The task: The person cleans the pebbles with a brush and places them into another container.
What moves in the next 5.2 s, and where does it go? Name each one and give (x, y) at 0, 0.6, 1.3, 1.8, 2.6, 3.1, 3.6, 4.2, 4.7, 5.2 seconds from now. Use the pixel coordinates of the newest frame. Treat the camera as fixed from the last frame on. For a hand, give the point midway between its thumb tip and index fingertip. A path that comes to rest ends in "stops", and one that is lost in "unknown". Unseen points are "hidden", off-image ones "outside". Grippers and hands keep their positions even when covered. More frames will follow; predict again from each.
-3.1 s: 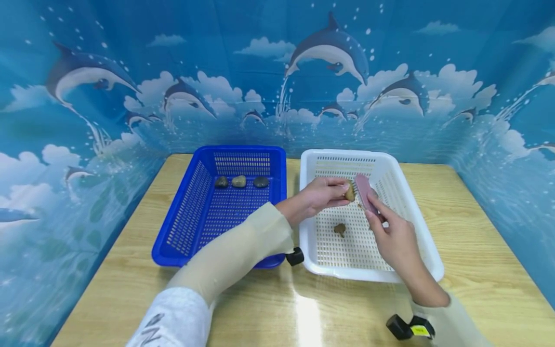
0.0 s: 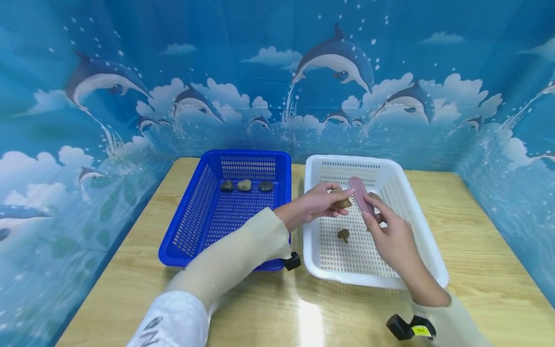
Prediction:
tan oval pebble: (343, 202) (343, 200) (345, 200) (344, 197) (342, 200) (342, 197) (341, 199) (349, 205) (343, 197) (352, 215)
left hand: (351, 194) (346, 191) (347, 194) (345, 189) (344, 195) (342, 192) (343, 194) (347, 198) (341, 192) (352, 207)

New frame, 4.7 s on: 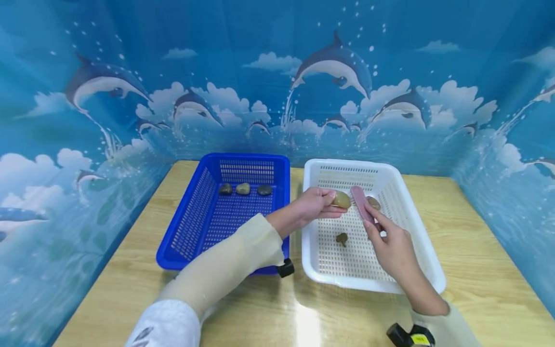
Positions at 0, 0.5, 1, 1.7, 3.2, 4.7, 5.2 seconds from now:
tan oval pebble: (342, 200) (350, 218) (337, 203) (342, 207) (274, 182) hidden (222, 200)
left hand: (339, 195) (351, 211) (339, 200) (341, 201) (279, 181) (231, 192) (312, 178)
right hand: (365, 212) (362, 210) (357, 215) (362, 212) (363, 221) (366, 224) (371, 219)

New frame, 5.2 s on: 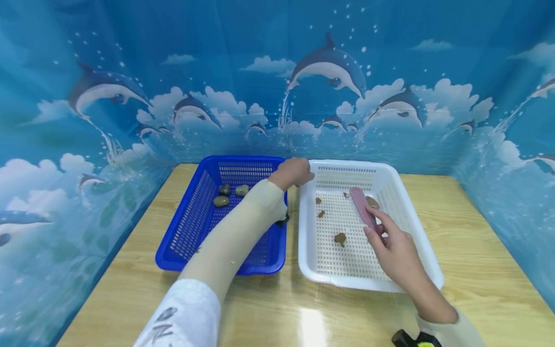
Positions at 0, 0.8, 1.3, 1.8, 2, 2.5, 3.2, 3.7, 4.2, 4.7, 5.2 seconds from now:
gray-brown pebble: (373, 202) hidden hidden hidden hidden hidden hidden hidden (342, 200) (342, 205) (341, 200)
left hand: (309, 178) (353, 186) (371, 203) (376, 203) (377, 205) (379, 211) (377, 206) (371, 198) (353, 190) (345, 192) (343, 194)

